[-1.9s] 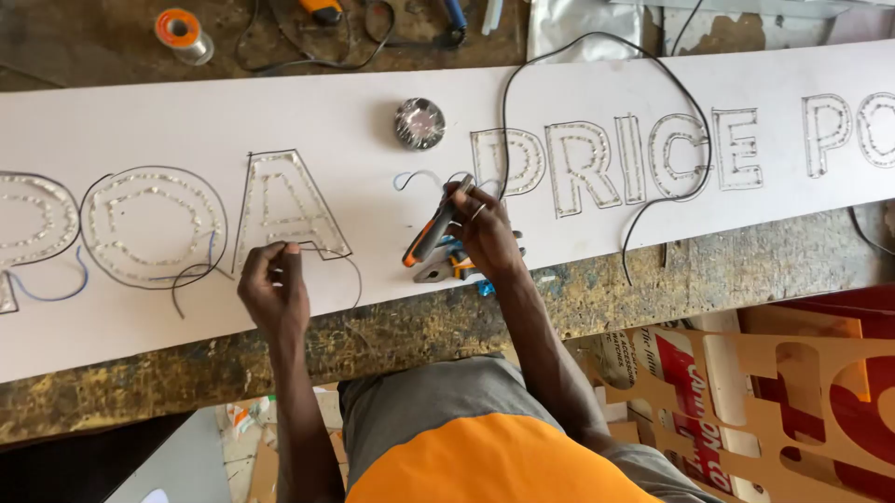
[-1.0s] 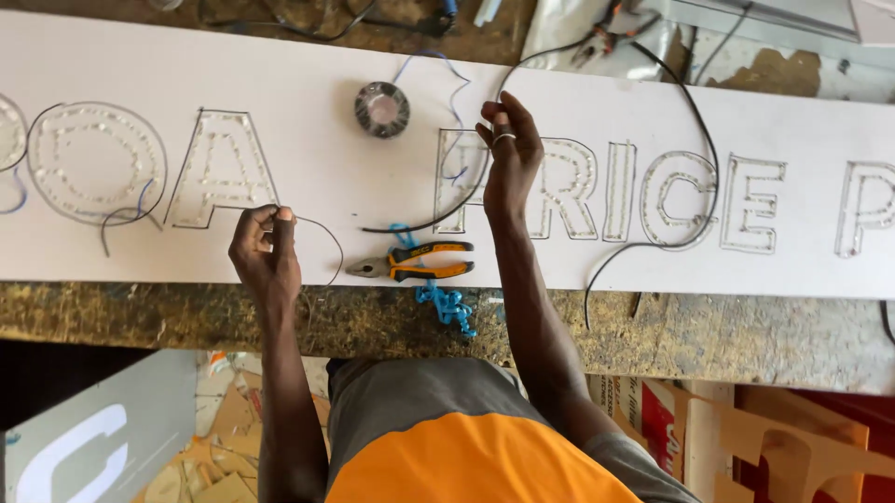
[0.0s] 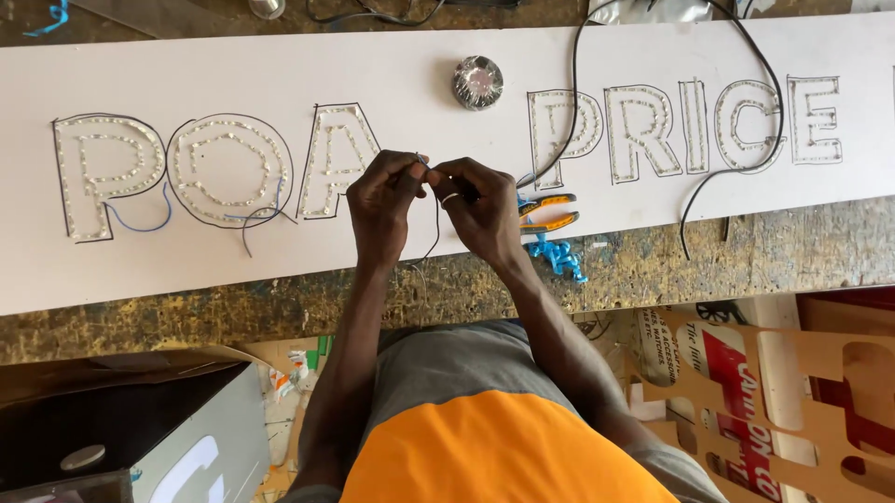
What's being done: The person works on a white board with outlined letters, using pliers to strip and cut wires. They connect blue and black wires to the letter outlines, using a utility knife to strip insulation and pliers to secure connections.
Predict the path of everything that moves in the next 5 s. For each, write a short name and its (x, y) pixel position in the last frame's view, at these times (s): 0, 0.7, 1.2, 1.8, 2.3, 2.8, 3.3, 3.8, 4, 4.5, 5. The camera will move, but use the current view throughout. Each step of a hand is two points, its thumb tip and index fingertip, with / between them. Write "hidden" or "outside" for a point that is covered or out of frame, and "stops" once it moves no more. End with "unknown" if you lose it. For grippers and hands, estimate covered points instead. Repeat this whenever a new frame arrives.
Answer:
thin blue wire: (424, 162) (409, 252) (463, 195) (525, 131) (491, 160) (487, 148) (416, 173) (435, 170) (438, 171) (440, 170) (531, 150)
thin black wire: (436, 224) (400, 260) (499, 165) (505, 167) (484, 183) (421, 227) (416, 174) (438, 171) (442, 173) (442, 170) (480, 180)
left hand: (421, 166)/(423, 162) (393, 221)/(404, 215) (448, 204)/(454, 201) (563, 175)/(556, 151) (470, 164)/(486, 148) (403, 159)/(413, 158) (350, 168)/(354, 160) (377, 167)/(366, 157) (376, 170)/(368, 161) (386, 175)/(376, 167) (474, 181)/(471, 157)
right hand: (431, 179)/(427, 183) (394, 212)/(384, 206) (586, 101)/(598, 93) (572, 101)/(565, 114) (494, 120)/(493, 125) (395, 211)/(390, 131) (474, 182)/(454, 175) (500, 173)/(487, 170) (498, 178)/(487, 174) (493, 170)/(484, 170) (488, 178)/(480, 181)

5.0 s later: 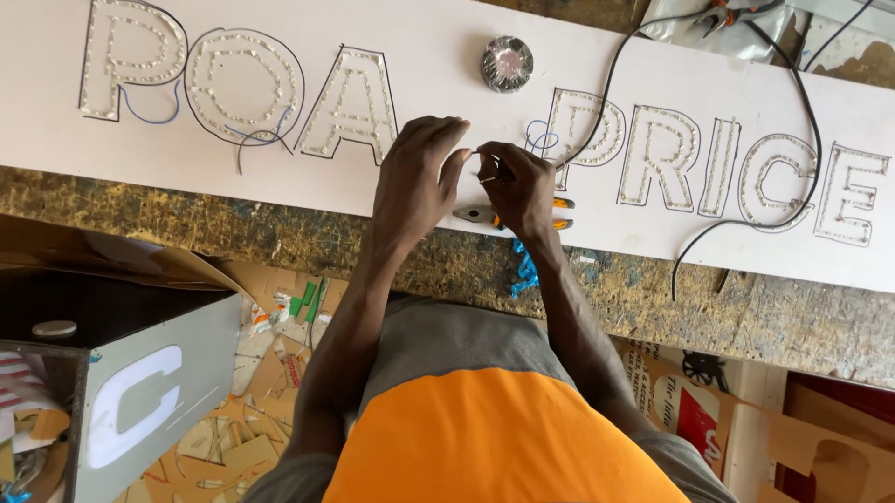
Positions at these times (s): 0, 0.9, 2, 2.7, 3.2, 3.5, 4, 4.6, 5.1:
orange-handled combination pliers: (498, 215) (499, 216) (450, 157) (449, 167) (429, 163) (417, 161) (416, 166) (442, 182) (483, 194)
thin blue wire: (534, 138) (484, 140) (474, 111) (467, 122) (454, 123) (440, 121) (416, 124) (347, 117) (367, 124)
thin black wire: (474, 154) (473, 144) (483, 107) (480, 119) (470, 118) (452, 123) (431, 124) (336, 110) (358, 113)
left hand: (467, 151)/(470, 128) (430, 147)/(432, 154) (432, 149)/(434, 151) (429, 152)/(429, 159) (413, 148)/(417, 164) (406, 148)/(407, 165) (376, 145)/(372, 153) (428, 154)/(448, 132) (483, 182)/(497, 185)
right hand: (485, 155)/(475, 155) (507, 235)/(504, 202) (452, 202)/(450, 143) (440, 199)/(440, 185) (417, 192)/(423, 164) (410, 178)/(415, 137) (405, 179)/(418, 162) (433, 197)/(441, 179) (462, 225)/(469, 222)

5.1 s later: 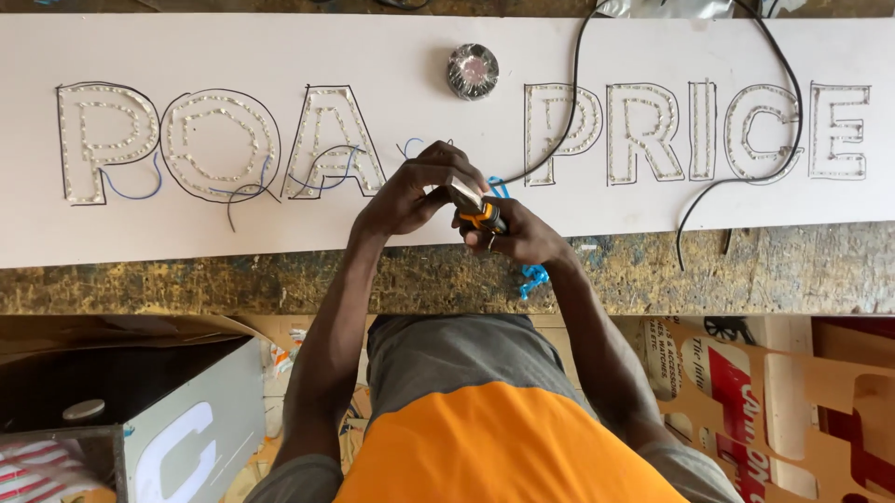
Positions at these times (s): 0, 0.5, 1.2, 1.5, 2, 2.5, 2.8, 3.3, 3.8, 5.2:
orange-handled combination pliers: (473, 208) (494, 186) (399, 193) (389, 180) (430, 164) (415, 171) (417, 183) (516, 131) (524, 114) (394, 187)
thin blue wire: (347, 162) (346, 162) (311, 177) (325, 189) (355, 178) (339, 163) (394, 193) (430, 170) (435, 156) (373, 134)
thin black wire: (336, 154) (328, 153) (310, 162) (331, 200) (356, 179) (324, 154) (395, 194) (430, 171) (435, 157) (358, 131)
left hand: (471, 195)/(485, 196) (407, 137)/(416, 135) (343, 196)/(359, 191) (291, 183)/(292, 180) (296, 165)/(302, 155) (388, 198)/(401, 189) (384, 198)/(389, 202) (379, 189)/(385, 189) (385, 177)/(393, 184) (371, 187)/(372, 158)
right hand: (459, 240)/(465, 236) (486, 211)/(464, 188) (382, 230)/(382, 212) (377, 218)/(367, 194) (400, 194)/(403, 168) (404, 202)/(392, 171) (420, 203)/(412, 175) (490, 162)/(490, 134) (511, 157)/(501, 117) (389, 209)/(392, 172)

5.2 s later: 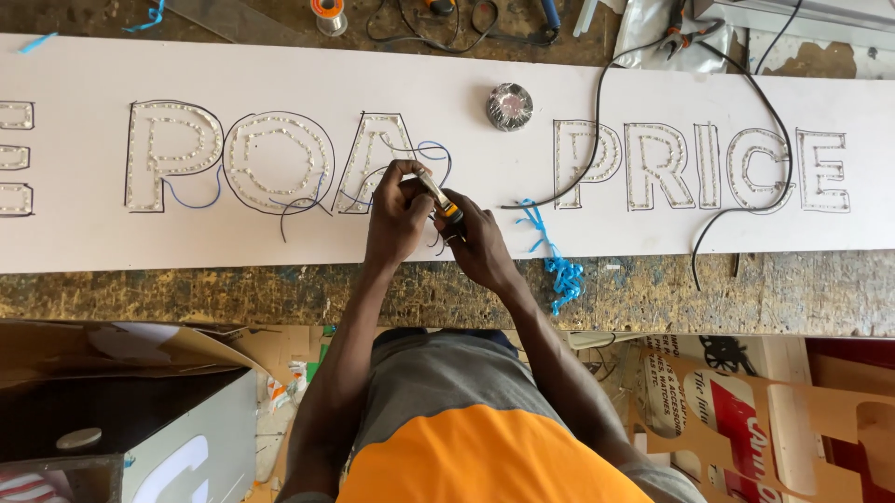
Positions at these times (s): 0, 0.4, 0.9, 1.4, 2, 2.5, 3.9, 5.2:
orange-handled combination pliers: (443, 204) (441, 213) (454, 208) (446, 215) (447, 208) (460, 208) (586, 230) (600, 235)
thin blue wire: (434, 154) (439, 161) (450, 160) (426, 169) (430, 165) (461, 177) (412, 178) (412, 178)
thin black wire: (420, 151) (429, 155) (434, 153) (415, 168) (425, 162) (470, 176) (427, 171) (427, 171)
thick black cable: (702, 45) (702, 45) (702, 45) (702, 45) (702, 45) (702, 45) (702, 45) (761, 45)
left hand: (424, 202)/(428, 175) (426, 214)/(432, 190) (439, 205)/(444, 211) (424, 212)/(430, 203) (412, 165)/(416, 163) (420, 193)/(463, 191) (550, 214)/(567, 206) (486, 204)/(504, 207)
right hand: (437, 224)/(441, 191) (437, 236)/(440, 227) (442, 216)/(455, 214) (439, 216)/(445, 203) (459, 222)/(457, 206) (486, 231)/(463, 199) (558, 244)/(581, 211) (555, 252)/(521, 225)

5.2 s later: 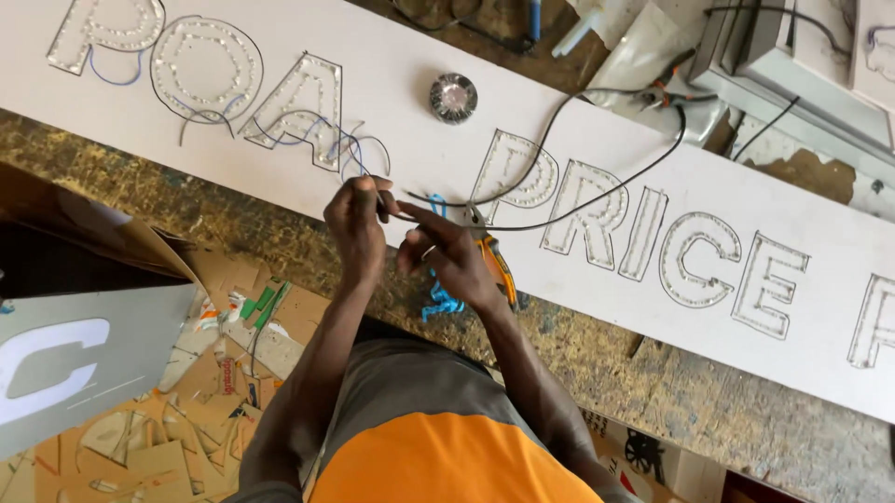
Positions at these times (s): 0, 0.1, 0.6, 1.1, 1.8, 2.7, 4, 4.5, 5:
thick black cable: (677, 106) (662, 94) (635, 49) outside (644, 56) (696, 171) (573, 78) (587, 38) (586, 26)
orange utility knife: outside outside outside outside (470, 118) (497, 272) (442, 222) (467, 205) (464, 200)
left hand: (365, 175)/(391, 188) (335, 132)/(361, 150) outside outside/(397, 5) (375, 95)/(390, 88) (456, 267)/(461, 261) (397, 195)/(409, 183) (411, 156)/(439, 155) (411, 146)/(439, 147)
right hand: (423, 251)/(395, 210) (388, 242)/(364, 216) outside outside (466, 133)/(468, 92) (512, 299)/(491, 279) (426, 243)/(442, 200) (451, 222)/(471, 184) (446, 215)/(468, 176)

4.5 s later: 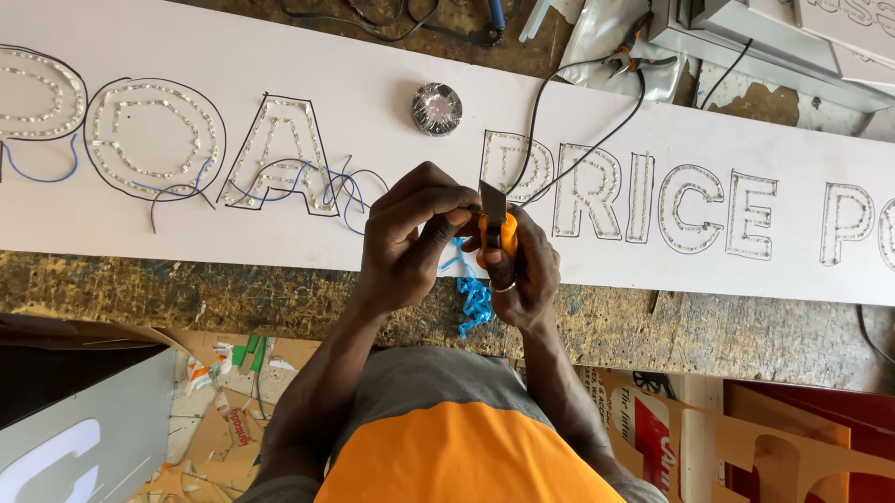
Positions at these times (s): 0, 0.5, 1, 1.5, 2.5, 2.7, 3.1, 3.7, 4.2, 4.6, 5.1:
orange utility knife: (496, 229) (493, 223) (485, 208) (474, 209) (471, 206) (473, 209) (474, 200) (473, 215) (485, 209) (484, 206) (498, 193)
left hand: (459, 211)/(485, 201) (456, 199)/(481, 192) (446, 186)/(473, 179) (443, 179)/(464, 178) (441, 167)/(462, 167) (444, 170)/(464, 173) (447, 168)/(467, 172) (444, 169)/(463, 174) (455, 178)/(473, 184) (456, 179)/(475, 185) (449, 171)/(469, 146)
right hand: (492, 253)/(500, 209) (486, 248)/(496, 203) (481, 243)/(490, 188) (471, 243)/(481, 191) (468, 238)/(485, 188) (472, 241)/(489, 190) (470, 236)/(492, 179) (469, 248)/(487, 199) (477, 248)/(500, 196) (475, 242)/(496, 184) (504, 220)/(486, 171)

